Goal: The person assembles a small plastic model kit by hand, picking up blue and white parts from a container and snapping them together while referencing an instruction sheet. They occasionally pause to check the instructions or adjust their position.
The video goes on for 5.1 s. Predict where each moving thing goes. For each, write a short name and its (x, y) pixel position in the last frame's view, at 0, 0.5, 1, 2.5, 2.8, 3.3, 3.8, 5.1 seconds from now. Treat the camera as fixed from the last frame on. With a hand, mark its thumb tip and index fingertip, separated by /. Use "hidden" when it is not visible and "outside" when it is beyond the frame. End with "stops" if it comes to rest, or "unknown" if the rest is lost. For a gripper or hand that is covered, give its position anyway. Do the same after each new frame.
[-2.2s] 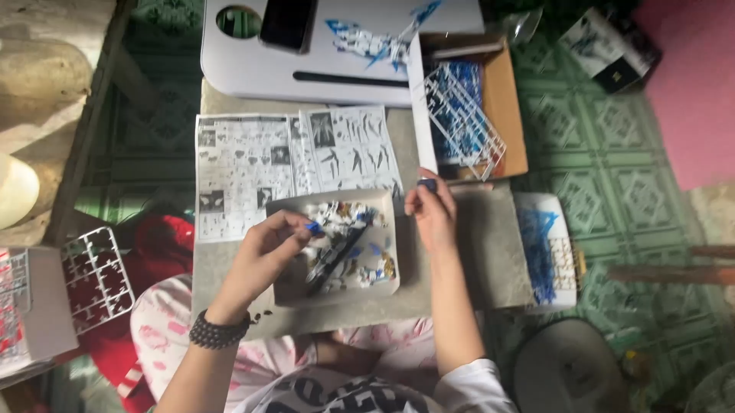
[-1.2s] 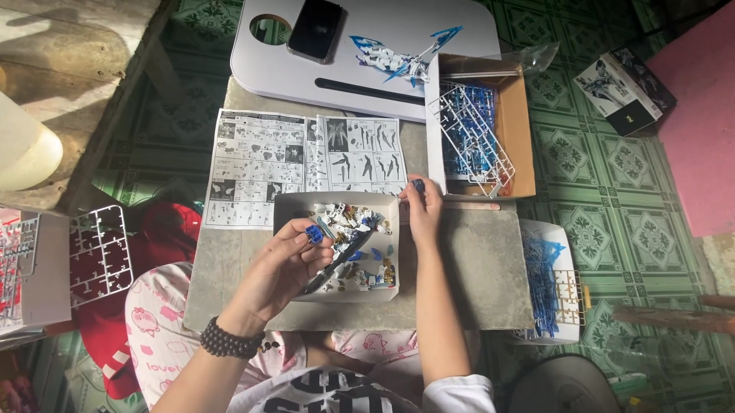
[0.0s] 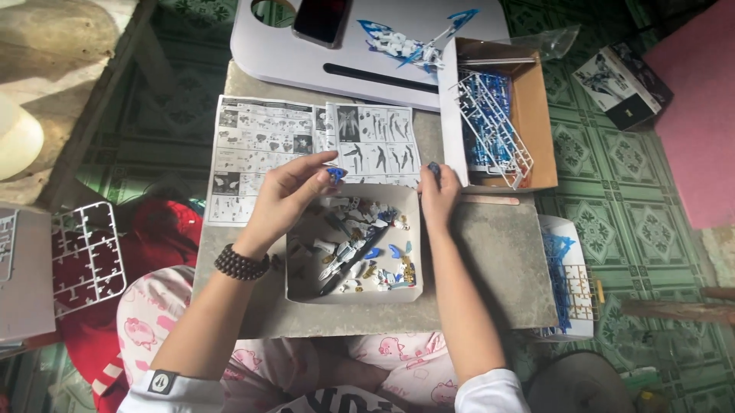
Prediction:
small bright blue model part: (336, 173) (349, 189) (351, 197) (352, 196) (326, 164) (309, 151) (315, 158) (310, 152)
left hand: (328, 175)/(335, 155) (343, 191)/(351, 182) (343, 195)/(355, 190) (355, 205)/(356, 191) (329, 169)/(328, 155) (316, 156)/(306, 143) (325, 165)/(311, 142) (309, 158)/(304, 147)
right hand: (424, 169)/(422, 173) (423, 161)/(422, 165) (420, 160)/(418, 164) (433, 157)/(433, 150) (434, 167)/(431, 158) (382, 199)/(373, 201) (329, 212)/(323, 208) (392, 230)/(384, 225)

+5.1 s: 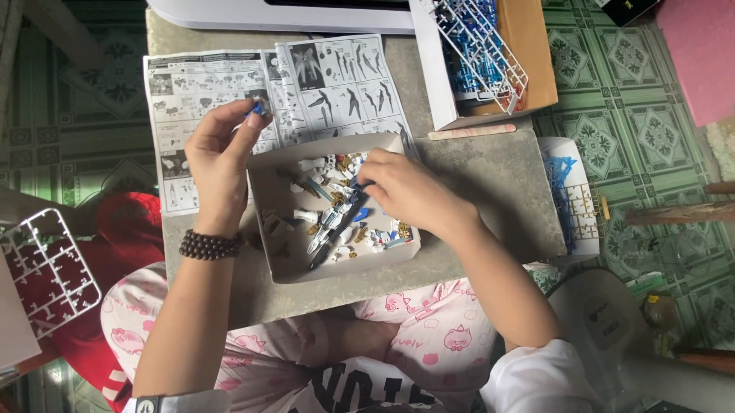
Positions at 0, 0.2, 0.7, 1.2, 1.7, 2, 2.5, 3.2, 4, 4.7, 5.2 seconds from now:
small bright blue model part: (257, 109) (254, 110) (252, 107) (257, 108) (258, 111) (262, 112) (260, 112) (258, 112) (289, 125) (270, 119) (295, 130)
small white model part: hidden hidden hidden hidden hidden hidden hidden hidden (319, 137) (284, 129) (304, 126)
left hand: (257, 116)/(249, 103) (250, 114)/(247, 104) (249, 111)/(239, 96) (252, 111)/(246, 100) (255, 113)/(251, 105) (258, 114)/(253, 107) (256, 115)/(249, 106) (258, 116)/(247, 104) (282, 133)/(280, 120) (258, 125)/(268, 88) (288, 136)/(288, 114)
right hand: (371, 188)/(361, 183) (358, 202)/(341, 189) (381, 166)/(369, 167) (371, 171)/(356, 165) (382, 244)/(370, 228) (375, 210)/(374, 206) (370, 221)/(360, 216) (330, 165)/(325, 158) (323, 139)/(317, 123) (300, 129)/(291, 117) (305, 131)/(302, 112)

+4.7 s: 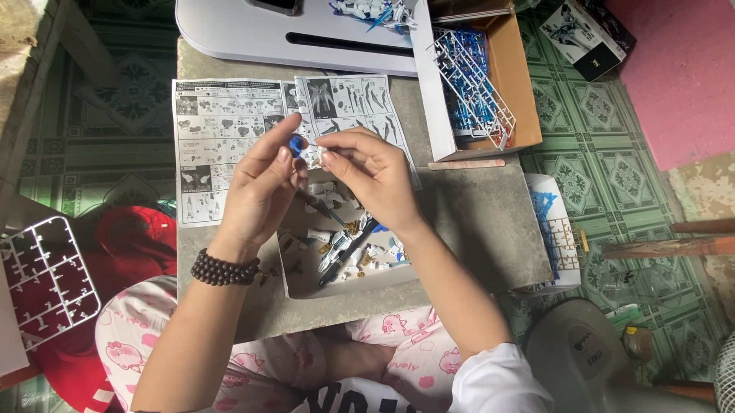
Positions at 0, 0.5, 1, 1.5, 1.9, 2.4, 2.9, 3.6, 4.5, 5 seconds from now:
small bright blue model part: (296, 145) (317, 156) (319, 156) (321, 159) (322, 165) (314, 154) (318, 157) (330, 168) (330, 166) (342, 173)
small white model part: (312, 154) (327, 152) (327, 160) (328, 165) (329, 169) (342, 160) (332, 170) (337, 170) (335, 173) (342, 180)
left hand: (287, 149)/(296, 118) (311, 160)/(311, 141) (315, 163)/(314, 147) (318, 164)/(315, 146) (316, 163)/(320, 151) (303, 155)/(308, 140) (305, 157)/(312, 143) (325, 172)/(323, 161) (324, 173)/(324, 162) (335, 193)/(342, 163)
right hand: (327, 155)/(319, 143) (329, 157)/(326, 140) (330, 161)/(328, 150) (330, 171)/(324, 153) (326, 179)/(325, 153) (341, 173)/(337, 148) (340, 173)/(331, 162) (343, 166)/(339, 167) (339, 170)/(337, 167) (340, 182)/(351, 159)

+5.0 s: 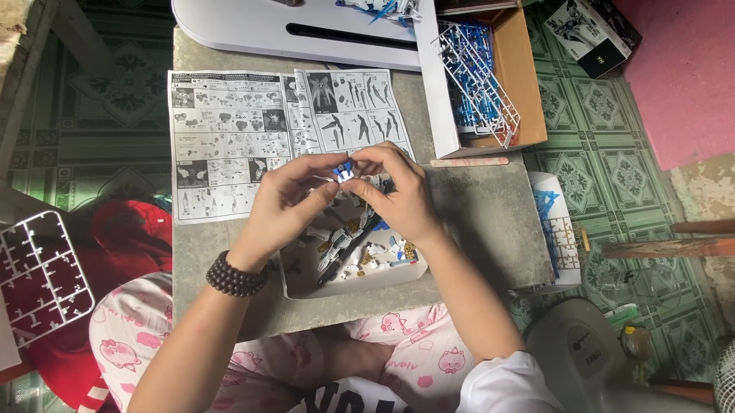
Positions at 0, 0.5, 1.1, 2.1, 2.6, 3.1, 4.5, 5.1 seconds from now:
small bright blue model part: (343, 170) (347, 183) (352, 173) (350, 179) (353, 178) (400, 124) (385, 134) (389, 131)
small white model part: (343, 177) (348, 189) (351, 178) (347, 183) (347, 182) (397, 129) (384, 137) (388, 135)
left hand: (336, 190)/(343, 160) (332, 193)/(336, 176) (336, 186)/(340, 172) (344, 187)/(342, 177) (345, 185)/(345, 175) (279, 122)/(293, 88) (293, 20)/outside (314, 38)/(305, 3)
right hand: (341, 179)/(353, 156) (345, 188)/(345, 173) (347, 190)/(351, 170) (351, 180)/(352, 172) (353, 178)/(349, 169) (403, 130)/(399, 121) (390, 144)/(388, 137) (393, 143)/(389, 134)

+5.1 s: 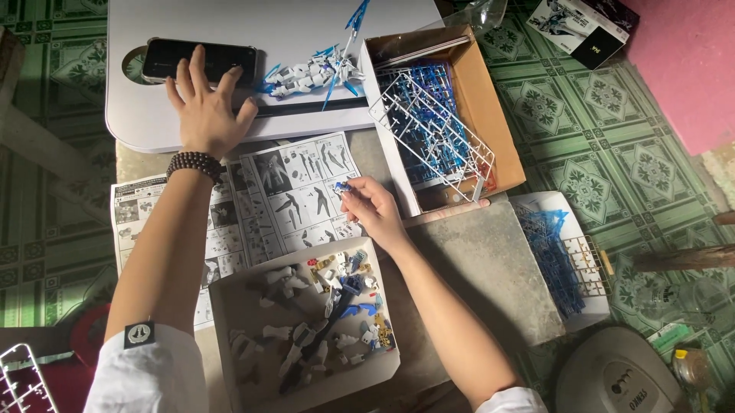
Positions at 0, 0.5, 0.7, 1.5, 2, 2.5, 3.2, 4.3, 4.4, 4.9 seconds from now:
small bright blue model part: (341, 186) (344, 185) (345, 185) (343, 186) (345, 182) (354, 183) (291, 299) (286, 287) stops
small white model part: (340, 190) (341, 189) (342, 188) hidden hidden hidden (297, 302) hidden hidden hidden
black smartphone: (201, 64) (202, 62) (200, 62) (200, 65) (203, 61) (185, 63) stops
left hand: (251, 102)/(235, 69) (250, 101)/(231, 62) (249, 102)/(228, 61) (248, 107)/(224, 57) (205, 83)/(183, 49) (207, 196)/(216, 163) (301, 313)/(287, 286) (285, 303)/(276, 293) (286, 303)/(275, 293) (287, 304)/(282, 289)
right hand: (346, 199)/(343, 188) (347, 198)/(345, 187) (348, 198)/(345, 187) (345, 199)/(344, 189) (348, 196)/(345, 185) (357, 191)/(355, 181) (303, 292)/(291, 286) (302, 285)/(286, 268) (300, 285)/(284, 269) (300, 284)/(294, 269)

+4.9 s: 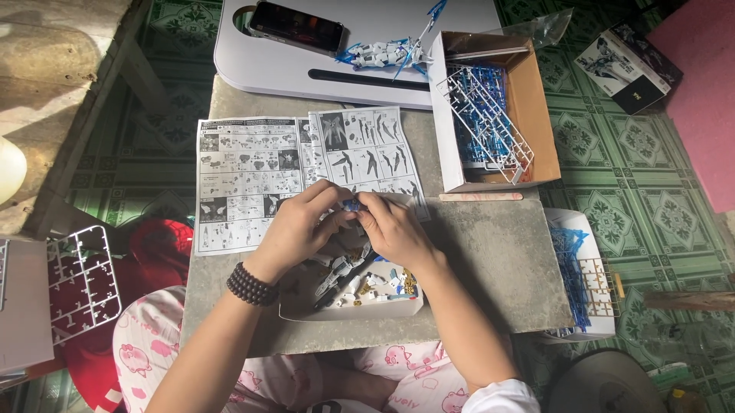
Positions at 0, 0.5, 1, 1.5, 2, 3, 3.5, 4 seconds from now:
small bright blue model part: (353, 205) (350, 207) (351, 208) (348, 207) (349, 222) (343, 208) (342, 216) (340, 209)
left hand: (350, 215)/(348, 202) (352, 214)/(352, 202) (350, 214)/(350, 204) (349, 220)/(347, 203) (348, 235)/(346, 221) (340, 221)/(339, 206) (339, 229)/(341, 212) (341, 223)/(337, 209)
right hand: (358, 208)/(354, 199) (357, 213)/(353, 204) (356, 213)/(354, 211) (404, 173)/(401, 174) (401, 178)/(397, 195) (396, 210)/(394, 215) (389, 242)/(386, 235) (374, 243)/(364, 228)

